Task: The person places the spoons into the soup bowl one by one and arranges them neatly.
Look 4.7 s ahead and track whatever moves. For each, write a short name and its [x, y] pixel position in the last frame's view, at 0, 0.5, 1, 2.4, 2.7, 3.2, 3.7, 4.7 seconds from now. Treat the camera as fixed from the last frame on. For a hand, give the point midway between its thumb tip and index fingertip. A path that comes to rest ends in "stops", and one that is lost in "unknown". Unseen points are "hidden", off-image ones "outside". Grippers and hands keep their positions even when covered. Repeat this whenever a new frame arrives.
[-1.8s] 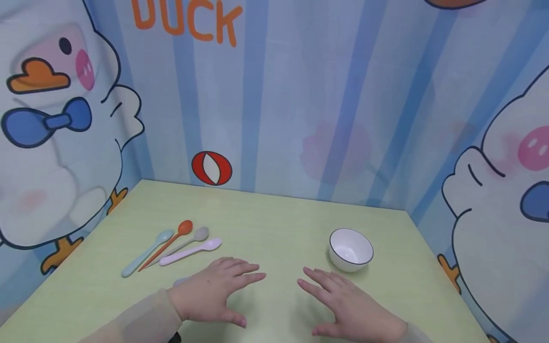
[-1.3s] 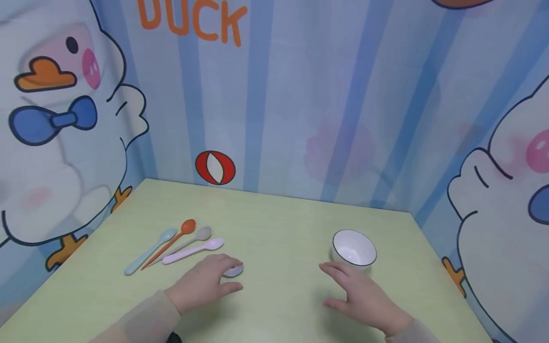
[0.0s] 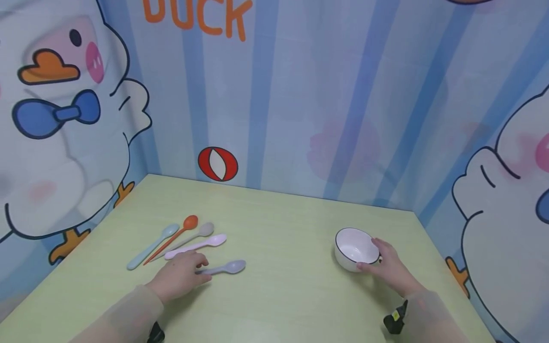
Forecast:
white bowl with dark rim: [356, 250] [356, 250] [352, 250] [321, 253] [314, 254] [305, 256] [295, 257] [283, 260]
lavender spoon: [216, 270] [216, 270] [216, 270] [213, 268] [220, 268] [228, 261] [238, 249] [258, 241]
left hand: [215, 265] [212, 269] [207, 268] [201, 273] [206, 269] [216, 253] [225, 240] [243, 224]
right hand: [356, 245] [357, 245] [353, 245] [326, 248] [320, 248] [311, 250] [302, 251] [291, 253]

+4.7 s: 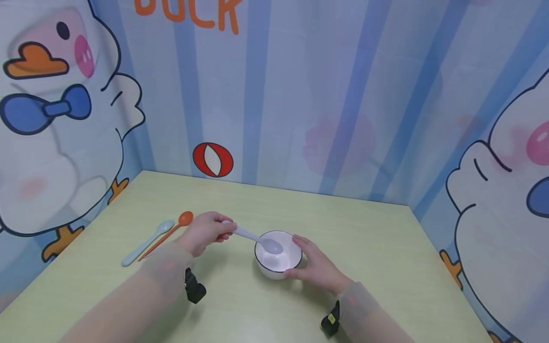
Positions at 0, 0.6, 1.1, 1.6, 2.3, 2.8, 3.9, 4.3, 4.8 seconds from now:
lavender spoon: [252, 236] [261, 245] [270, 245] [271, 243] stops
left hand: [239, 219] [251, 217] [258, 215] [261, 214] [270, 211] [266, 211] [209, 213] [191, 221] [188, 234]

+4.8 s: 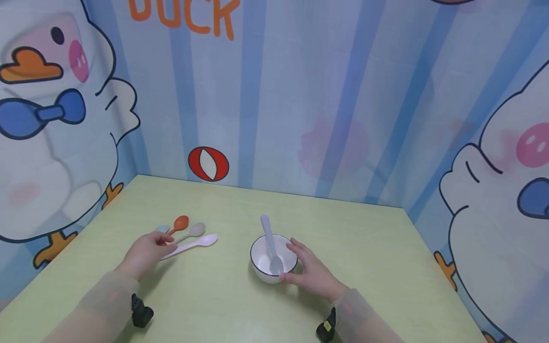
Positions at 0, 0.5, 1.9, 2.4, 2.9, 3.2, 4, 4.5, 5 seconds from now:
pink spoon: [188, 247] [188, 247] [189, 248] [189, 247] [192, 242] [193, 240] [189, 236] [198, 230] [219, 227]
left hand: [183, 238] [182, 246] [179, 251] [180, 254] [184, 246] [185, 242] [179, 224] [187, 217] [206, 214]

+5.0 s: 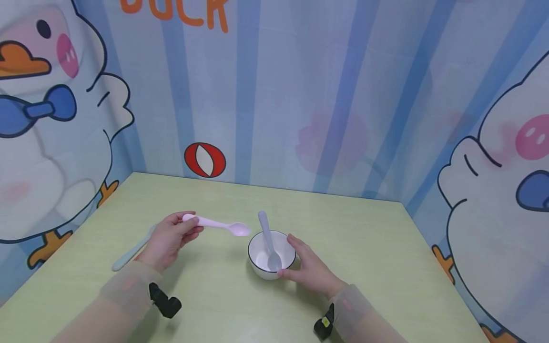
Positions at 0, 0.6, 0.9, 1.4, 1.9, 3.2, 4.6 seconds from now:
pink spoon: [216, 224] [241, 233] [249, 237] [257, 240] [261, 244] [266, 242] [267, 241]
left hand: [203, 211] [226, 216] [236, 217] [248, 216] [253, 219] [258, 215] unknown

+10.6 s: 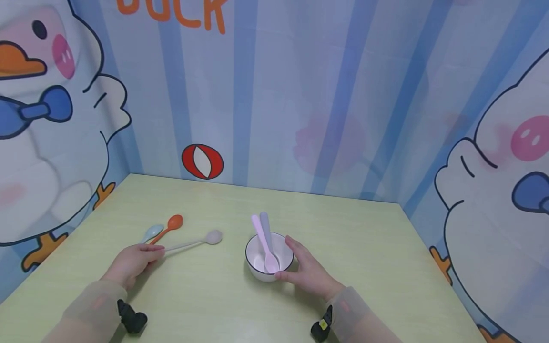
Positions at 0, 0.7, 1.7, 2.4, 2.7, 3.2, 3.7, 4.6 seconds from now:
beige thin-handled spoon: [188, 246] [188, 243] [192, 230] [208, 224] [220, 224] [236, 227] [247, 238] [256, 244]
left hand: [173, 245] [175, 241] [176, 224] [189, 211] [201, 210] [219, 211] [232, 215] [246, 218]

